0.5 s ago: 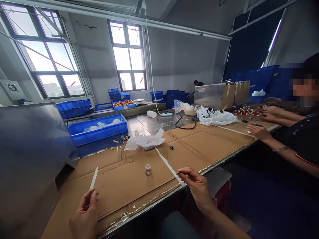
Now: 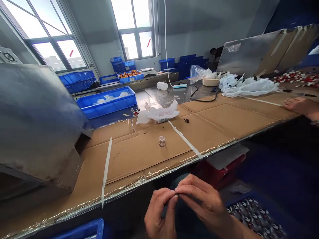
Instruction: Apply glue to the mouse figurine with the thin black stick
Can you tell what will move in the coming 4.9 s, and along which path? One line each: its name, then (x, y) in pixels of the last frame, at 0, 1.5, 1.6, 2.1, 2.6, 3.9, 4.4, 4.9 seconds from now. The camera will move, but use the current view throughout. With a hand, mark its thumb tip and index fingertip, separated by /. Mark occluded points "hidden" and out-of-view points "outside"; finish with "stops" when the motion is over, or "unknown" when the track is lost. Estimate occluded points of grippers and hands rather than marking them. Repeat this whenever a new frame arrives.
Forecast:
thin black stick: (176, 193) (186, 166) (187, 167) (190, 171) (189, 132) (181, 110) (186, 118) (175, 149)
mouse figurine with grey base: (135, 111) (135, 111) (135, 111) (135, 111) (135, 111) (116, 103) hidden hidden
left hand: (178, 193)/(177, 194) (190, 171)/(184, 173) (191, 170)/(184, 172) (190, 170)/(185, 173) (152, 138)/(149, 136) (119, 99)/(114, 96) unknown
right hand: (179, 192)/(175, 191) (190, 162)/(188, 166) (191, 161)/(188, 166) (191, 168)/(191, 174) (186, 131)/(186, 135) (182, 107)/(179, 112) (186, 116)/(184, 123) (173, 149)/(173, 153)

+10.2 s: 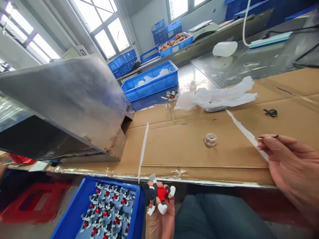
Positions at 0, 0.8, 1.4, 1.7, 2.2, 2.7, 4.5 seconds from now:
thin black stick: hidden (267, 137) (245, 173) (217, 184) (226, 191) (225, 193) (248, 209)
mouse figurine with red shorts: (159, 195) (174, 180) (183, 179) (200, 196) (215, 204) (210, 210) (202, 204)
black figurine leg with white shoe: (171, 191) (187, 176) (196, 174) (209, 182) hidden hidden (249, 197)
left hand: (153, 197)/(147, 184) (171, 180)/(163, 167) (182, 180)/(171, 171) (196, 194)/(184, 186) (212, 216)/(199, 192) (215, 212)/(197, 197) (207, 212)/(194, 211)

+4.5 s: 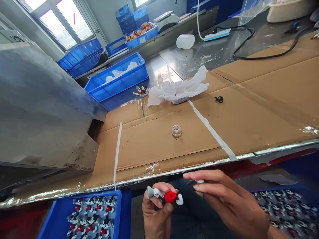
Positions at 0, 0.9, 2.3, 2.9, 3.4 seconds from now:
thin black stick: (198, 193) (220, 134) (194, 198) (186, 190) (187, 183)
mouse figurine with red shorts: (167, 197) (165, 180) (169, 198) (175, 199) (176, 197)
black figurine leg with white shoe: (199, 181) (216, 122) (216, 124) stops
left hand: (171, 203)/(160, 207) (170, 184)/(159, 181) (174, 203)/(159, 203) (177, 198)/(166, 193) (181, 202)/(170, 192)
right hand: (202, 188)/(193, 191) (221, 136)/(216, 139) (192, 195)/(188, 201) (184, 189)/(184, 195) (185, 183)/(184, 188)

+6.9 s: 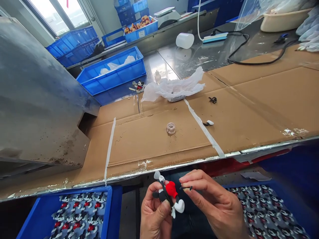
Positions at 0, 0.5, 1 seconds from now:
thin black stick: (186, 188) (191, 170) (188, 164)
right hand: (187, 186)/(185, 189) (192, 168)/(188, 167) (184, 165)/(182, 166)

